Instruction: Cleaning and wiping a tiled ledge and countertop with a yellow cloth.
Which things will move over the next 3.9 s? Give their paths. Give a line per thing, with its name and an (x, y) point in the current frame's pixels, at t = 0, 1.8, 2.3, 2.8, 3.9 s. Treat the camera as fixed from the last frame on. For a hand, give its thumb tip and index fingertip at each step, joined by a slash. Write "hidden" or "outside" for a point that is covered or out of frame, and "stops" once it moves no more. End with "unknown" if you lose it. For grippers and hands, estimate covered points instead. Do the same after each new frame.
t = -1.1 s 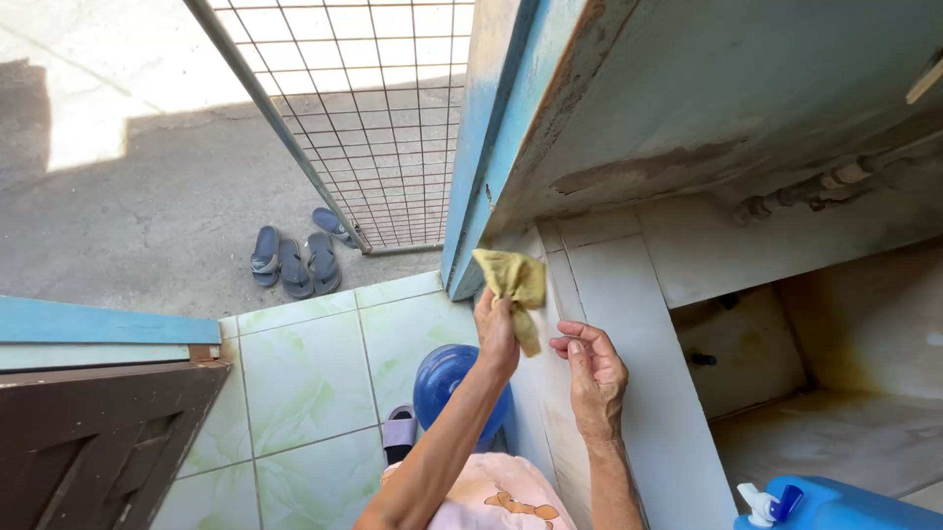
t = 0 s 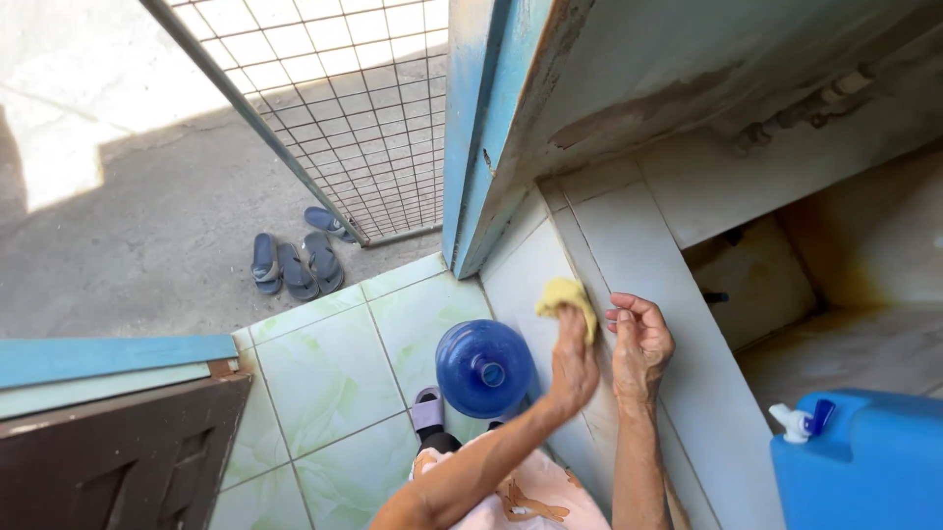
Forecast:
yellow cloth: (567, 299) (653, 479) (571, 426) (630, 480) (616, 461)
left hand: (580, 343)/(580, 305) (650, 513)/(645, 498) (585, 437)/(582, 417) (624, 496)/(626, 471) (630, 503)/(624, 465)
right hand: (623, 311)/(618, 300) (641, 486)/(641, 494) (609, 466)/(584, 449) (630, 516)/(619, 492) (633, 525)/(620, 499)

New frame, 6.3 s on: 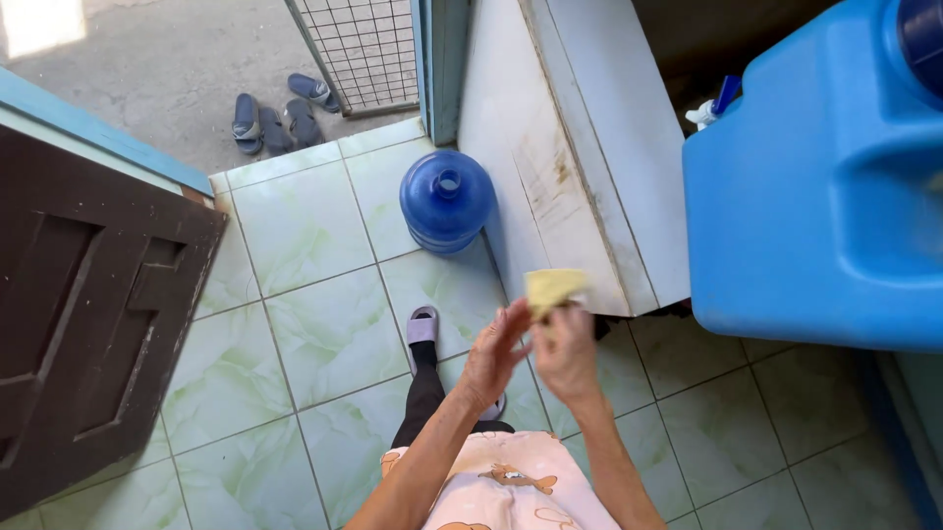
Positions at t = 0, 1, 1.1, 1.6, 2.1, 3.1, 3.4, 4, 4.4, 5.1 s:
yellow cloth: (554, 289) (536, 222) (526, 221) (486, 211) (528, 173) (519, 112) (492, 100) (492, 133) (513, 136) (535, 108)
left hand: (504, 319)/(519, 308) (552, 230)/(538, 225) (543, 230)/(528, 230) (490, 212)/(486, 221) (533, 171)/(532, 174) (524, 117)/(530, 124) (494, 93)/(490, 100) (465, 83)/(483, 91) (507, 122)/(512, 122) (513, 72)/(532, 79)
right hand: (540, 328)/(546, 312) (538, 319)/(537, 313) (529, 324)/(526, 317) (511, 321)/(505, 314) (501, 265)/(497, 265) (540, 174)/(522, 167) (520, 130)/(500, 127) (521, 139)/(506, 138) (552, 142)/(542, 130) (547, 179)/(547, 164)

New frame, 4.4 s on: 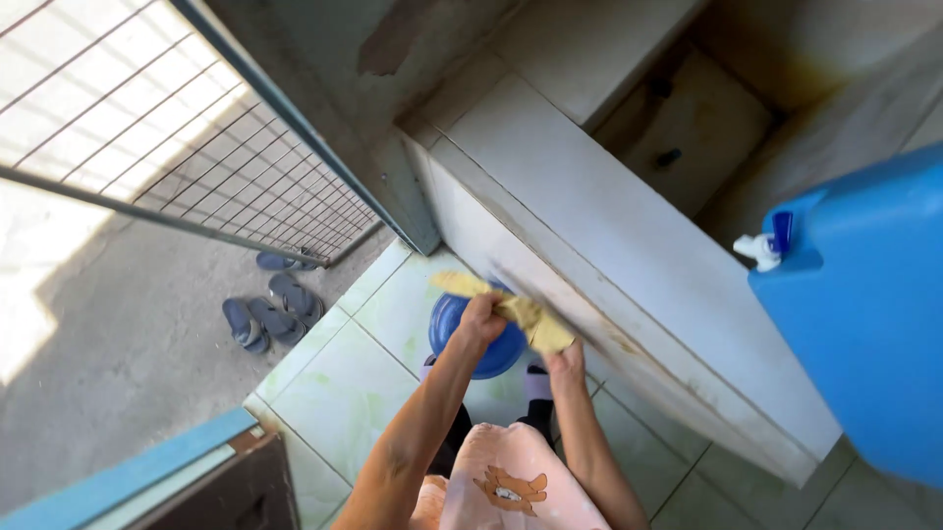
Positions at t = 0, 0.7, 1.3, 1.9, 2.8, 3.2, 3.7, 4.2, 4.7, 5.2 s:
yellow cloth: (519, 312) (556, 340) (557, 334) (563, 370) (599, 398) (594, 376) (674, 440) (629, 424) (705, 467) (651, 425)
left hand: (502, 294)/(505, 287) (527, 345)/(543, 326) (550, 318)/(556, 304) (552, 370)/(566, 358) (574, 390)/(589, 375) (582, 351)/(591, 344) (646, 427)/(660, 414) (619, 409)/(628, 401) (704, 462)/(718, 448) (652, 424)/(662, 405)
right hand: (566, 311)/(547, 298) (605, 398)/(595, 381) (605, 351)/(600, 335) (601, 412)/(595, 392) (625, 440)/(622, 416) (622, 394)/(621, 380) (710, 486)/(706, 463) (653, 448)/(652, 432) (747, 496)/(741, 478) (690, 442)/(688, 424)

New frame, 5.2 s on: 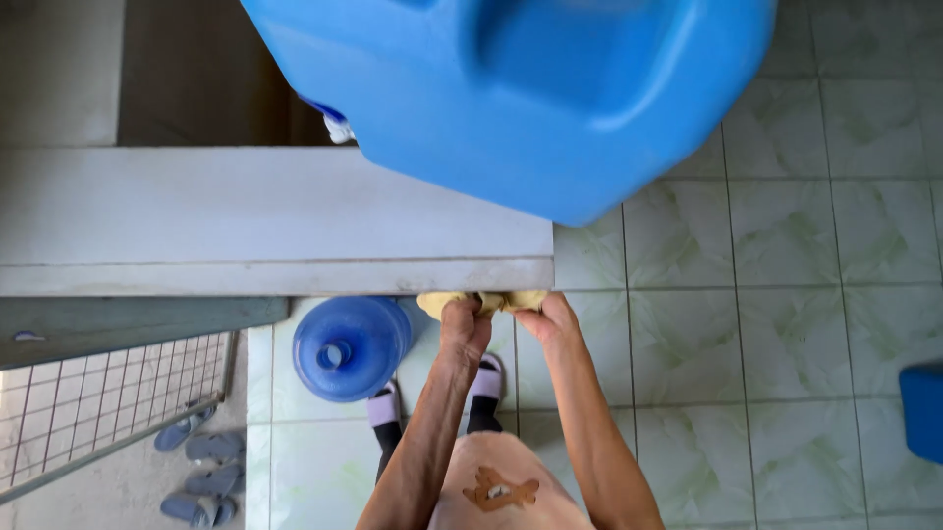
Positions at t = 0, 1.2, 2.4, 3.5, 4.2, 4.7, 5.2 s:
yellow cloth: (486, 302) (424, 340) (355, 356) (332, 317) (353, 310) (312, 310) (346, 378)
left hand: (479, 303)/(478, 280) (388, 364)/(396, 349) (311, 359)/(336, 344) (301, 314)/(315, 299) (335, 300)/(343, 290) (288, 307)/(304, 286) (328, 367)/(335, 353)
right hand: (527, 283)/(517, 270) (450, 355)/(441, 317) (392, 332)/(381, 333) (381, 307)/(370, 293) (370, 296)/(360, 287) (342, 305)/(340, 281) (373, 365)/(363, 353)

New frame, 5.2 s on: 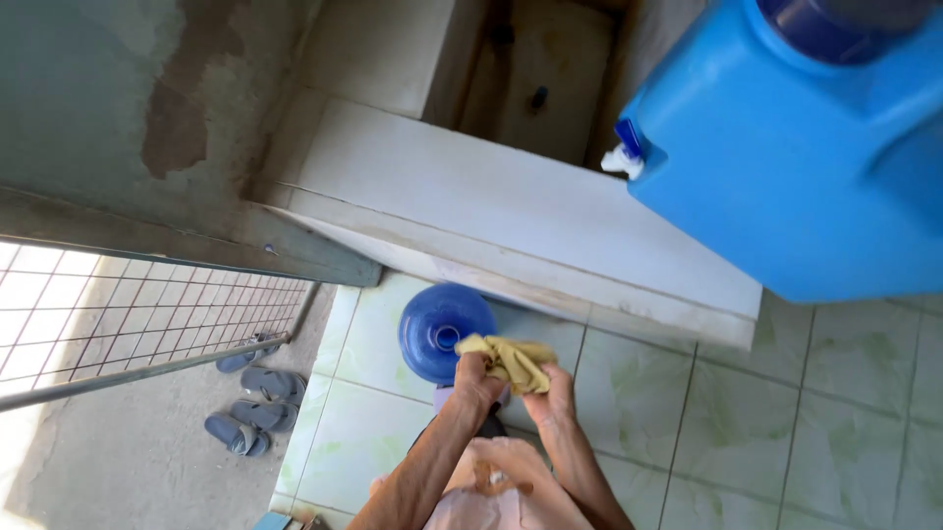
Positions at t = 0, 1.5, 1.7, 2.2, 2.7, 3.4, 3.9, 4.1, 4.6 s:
yellow cloth: (508, 359) (475, 341) (478, 299) (509, 285) (501, 324) (465, 288) (485, 296) (484, 332) (552, 350)
left hand: (493, 344)/(501, 333) (448, 314)/(468, 311) (457, 281)/(472, 276) (496, 273)/(511, 266) (459, 331)/(488, 318) (454, 279)/(467, 266) (451, 295)/(477, 275) (443, 328)/(472, 325) (493, 345)/(506, 349)
right hand: (543, 358)/(531, 344) (504, 347)/(499, 336) (506, 305)/(497, 294) (534, 291)/(531, 269) (522, 347)/(527, 323) (494, 287)/(495, 270) (522, 307)/(527, 282) (525, 359)/(527, 335) (554, 363)/(574, 353)

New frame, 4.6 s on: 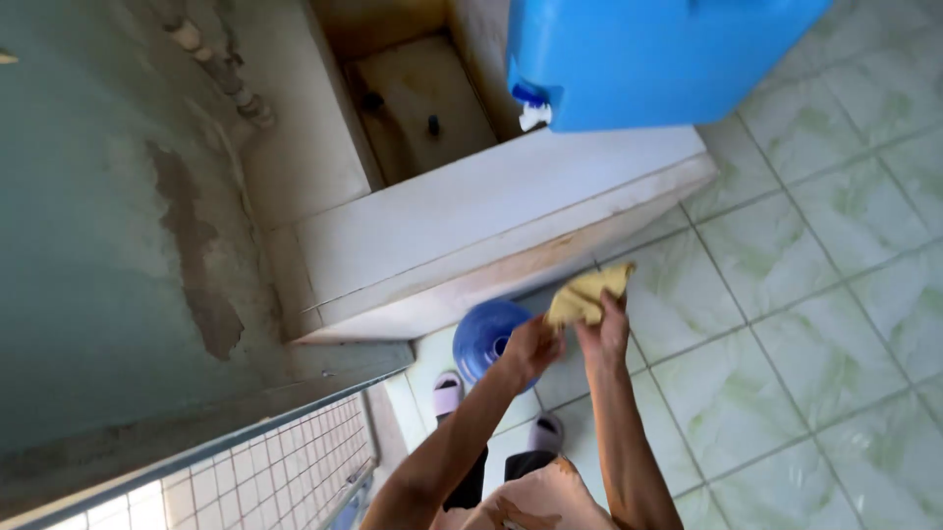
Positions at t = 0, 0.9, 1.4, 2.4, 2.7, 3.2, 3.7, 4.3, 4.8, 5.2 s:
yellow cloth: (586, 293) (495, 297) (454, 297) (429, 339) (421, 330) (429, 321) (548, 295) (581, 269) (554, 276) (590, 260)
left hand: (543, 326)/(554, 322) (466, 321)/(480, 313) (416, 334)/(436, 326) (401, 347)/(407, 336) (387, 335)/(391, 321) (395, 342)/(400, 316) (508, 334)/(511, 320) (528, 307)/(533, 296) (511, 307)/(519, 308) (539, 280)/(558, 278)
right hand: (596, 299)/(603, 281) (498, 309)/(511, 287) (448, 321)/(470, 301) (445, 331)/(440, 327) (426, 318)/(419, 303) (460, 331)/(458, 309) (558, 294)/(577, 279) (588, 260)/(605, 259) (562, 264)/(582, 259) (583, 256)/(603, 259)

